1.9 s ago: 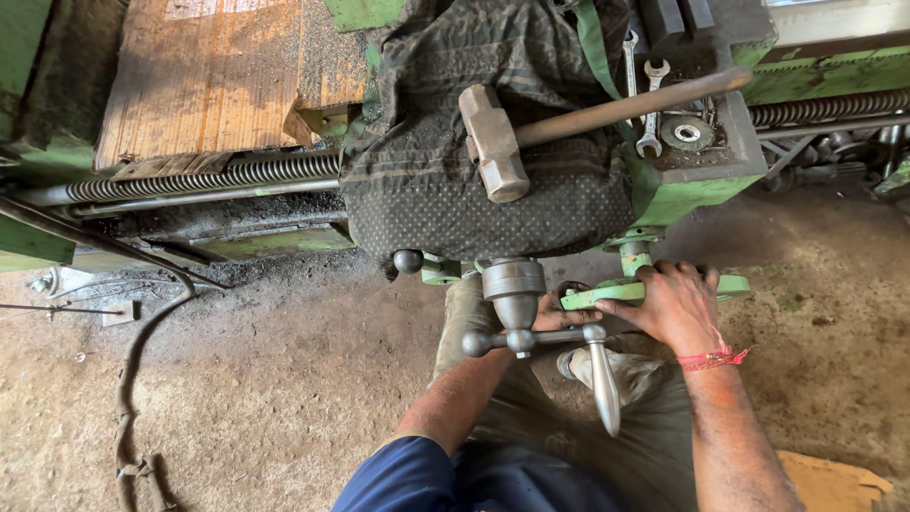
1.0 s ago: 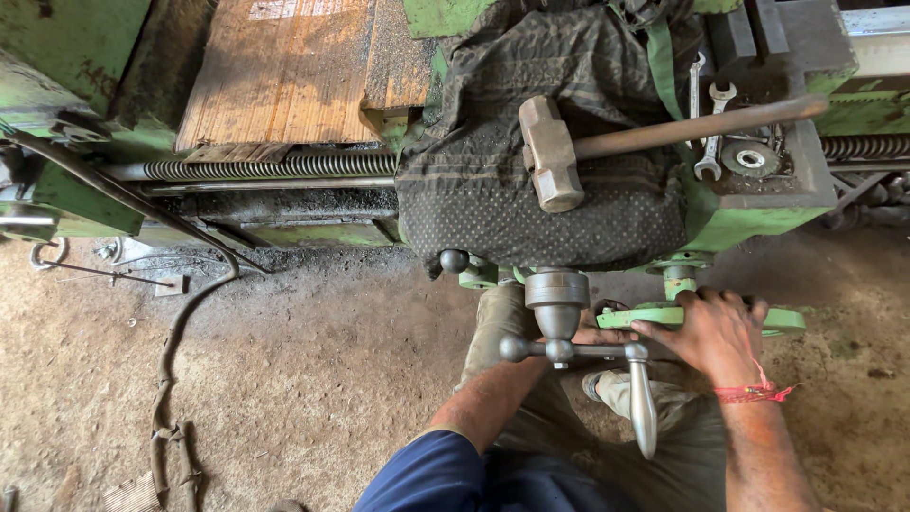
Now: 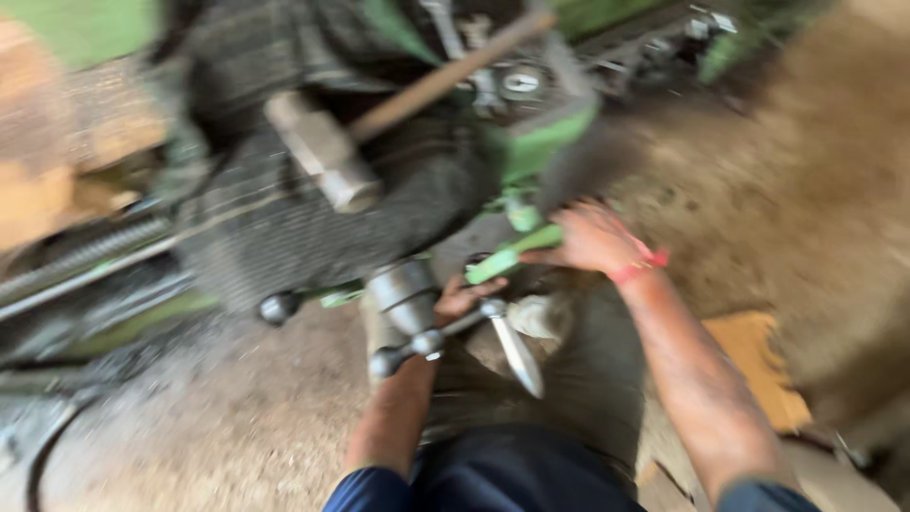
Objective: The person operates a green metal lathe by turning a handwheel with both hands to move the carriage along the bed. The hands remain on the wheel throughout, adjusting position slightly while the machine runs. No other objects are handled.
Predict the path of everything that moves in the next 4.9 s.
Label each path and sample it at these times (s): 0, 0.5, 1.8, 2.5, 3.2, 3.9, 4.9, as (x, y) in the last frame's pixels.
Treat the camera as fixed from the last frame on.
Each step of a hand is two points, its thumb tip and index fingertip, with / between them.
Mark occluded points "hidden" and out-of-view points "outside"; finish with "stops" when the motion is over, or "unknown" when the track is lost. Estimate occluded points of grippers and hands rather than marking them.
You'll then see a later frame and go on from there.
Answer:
green lathe handwheel: (532, 243) (550, 235) (558, 228) (557, 231) (557, 227) (554, 232) (551, 241)
left hand: (502, 281)/(502, 264) (518, 273)/(498, 237) (521, 261)/(505, 248) (518, 261)/(503, 251) (518, 261)/(503, 248) (514, 264)/(497, 250) (506, 272)/(492, 260)
right hand: (527, 264)/(554, 231) (530, 258)/(562, 224) (525, 261)/(555, 221) (521, 264)/(548, 220) (518, 265)/(546, 221) (512, 268)/(541, 222) (503, 278)/(529, 232)

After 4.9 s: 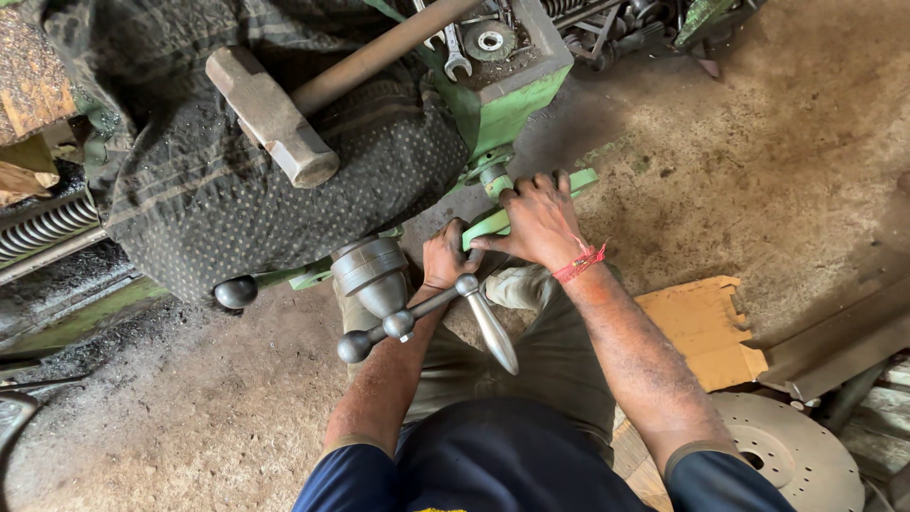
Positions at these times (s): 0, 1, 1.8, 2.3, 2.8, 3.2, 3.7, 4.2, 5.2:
right hand: (478, 249)/(503, 200) (474, 248)/(502, 202) (473, 252)/(502, 212) (471, 252)/(499, 211) (471, 255)/(499, 214) (468, 256)/(497, 214) (471, 252)/(496, 213) (467, 253)/(492, 215) (488, 251)/(515, 204)

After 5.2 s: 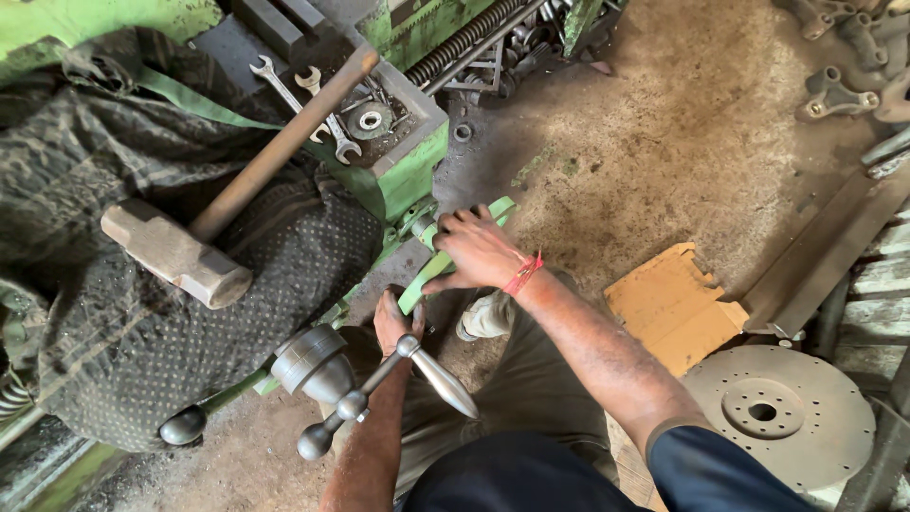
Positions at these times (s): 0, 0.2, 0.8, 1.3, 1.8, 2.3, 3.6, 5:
green lathe handwheel: (454, 253) (455, 253) (470, 244) stops
left hand: (421, 300)/(403, 295) (422, 300)/(403, 291) (434, 291)/(422, 270) (444, 285)/(427, 281) (445, 285)/(428, 282) (446, 287)/(430, 284) (443, 292)/(426, 287) (439, 292)/(418, 283)
right hand: (431, 301)/(445, 250) (429, 301)/(446, 251) (431, 304)/(443, 258) (455, 290)/(467, 229) (452, 285)/(467, 224) (454, 285)/(469, 225) (449, 291)/(463, 230) (443, 293)/(462, 233)

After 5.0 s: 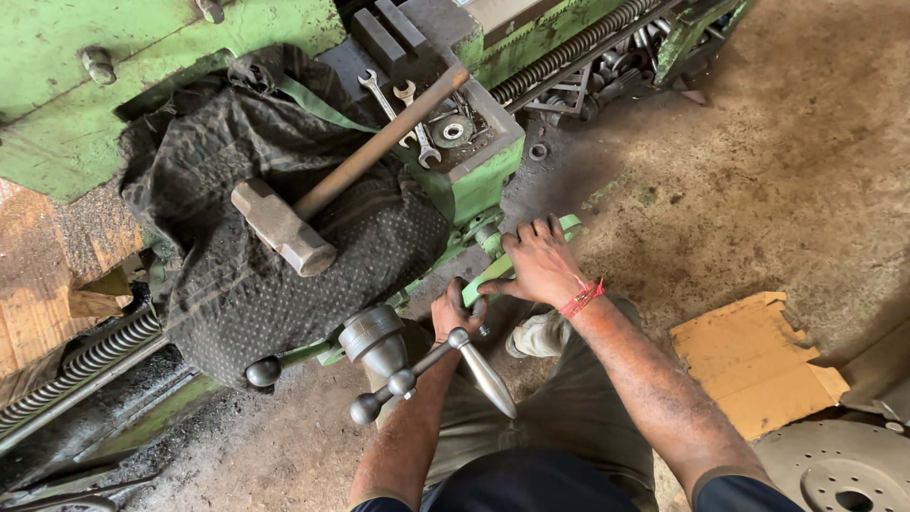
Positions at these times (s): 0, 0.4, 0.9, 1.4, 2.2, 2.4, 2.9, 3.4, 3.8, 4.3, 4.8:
right hand: (484, 296)/(510, 241) (483, 297)/(510, 244) (480, 299)/(508, 245) (477, 300)/(507, 246) (473, 304)/(502, 248) (473, 305)/(500, 250) (470, 306)/(497, 250) (468, 306)/(497, 256) stops

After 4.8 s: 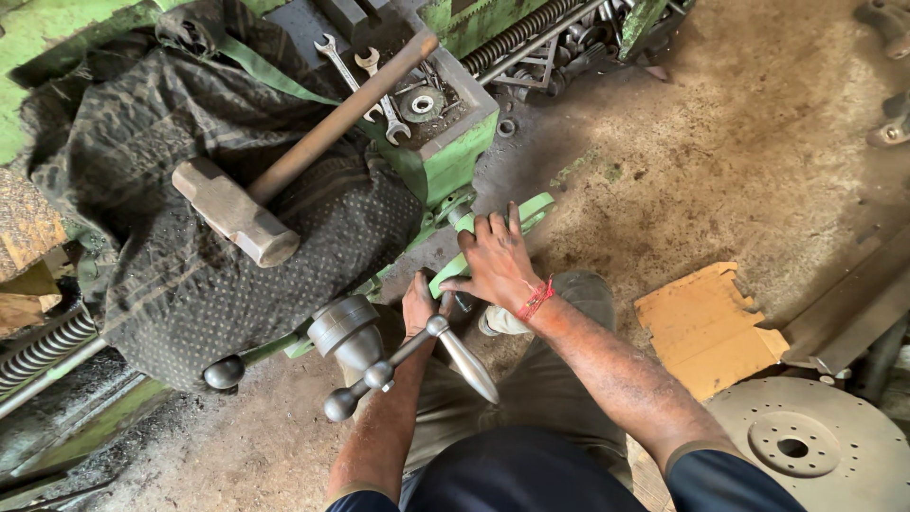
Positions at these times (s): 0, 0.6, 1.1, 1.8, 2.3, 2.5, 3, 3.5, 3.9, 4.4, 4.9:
green lathe handwheel: (489, 243) (486, 244) (486, 239) (497, 229) (496, 223) (489, 223) (488, 239) (491, 235) stops
left hand: (452, 287)/(431, 278) (449, 288)/(430, 276) (455, 275)/(427, 263) (442, 269)/(439, 259) (447, 263)/(442, 253) (452, 265)/(441, 253) (460, 278)/(436, 253) (452, 280)/(439, 266) stops
right hand: (443, 292)/(474, 241) (438, 292)/(467, 241) (448, 284)/(473, 233) (480, 240)/(477, 212) (472, 247)/(474, 213) (491, 241)/(492, 203) (472, 266)/(499, 230) (464, 273)/(489, 227) stops

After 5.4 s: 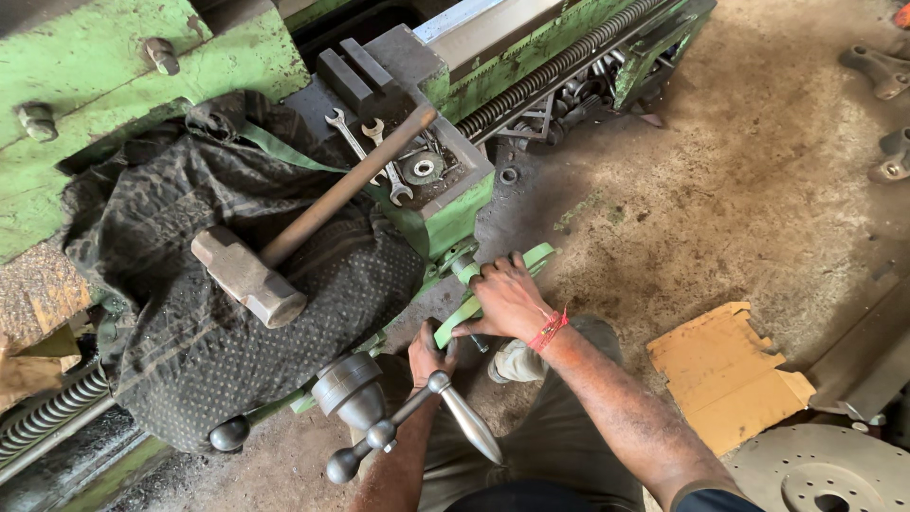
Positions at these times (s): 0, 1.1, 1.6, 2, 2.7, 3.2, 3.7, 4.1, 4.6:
right hand: (458, 340)/(481, 291) (453, 341)/(477, 292) (454, 342)/(477, 294) (449, 343)/(474, 293) (447, 345)/(472, 296) (448, 346)/(472, 297) (445, 346)/(470, 299) (449, 345)/(468, 301) (445, 345)/(457, 299)

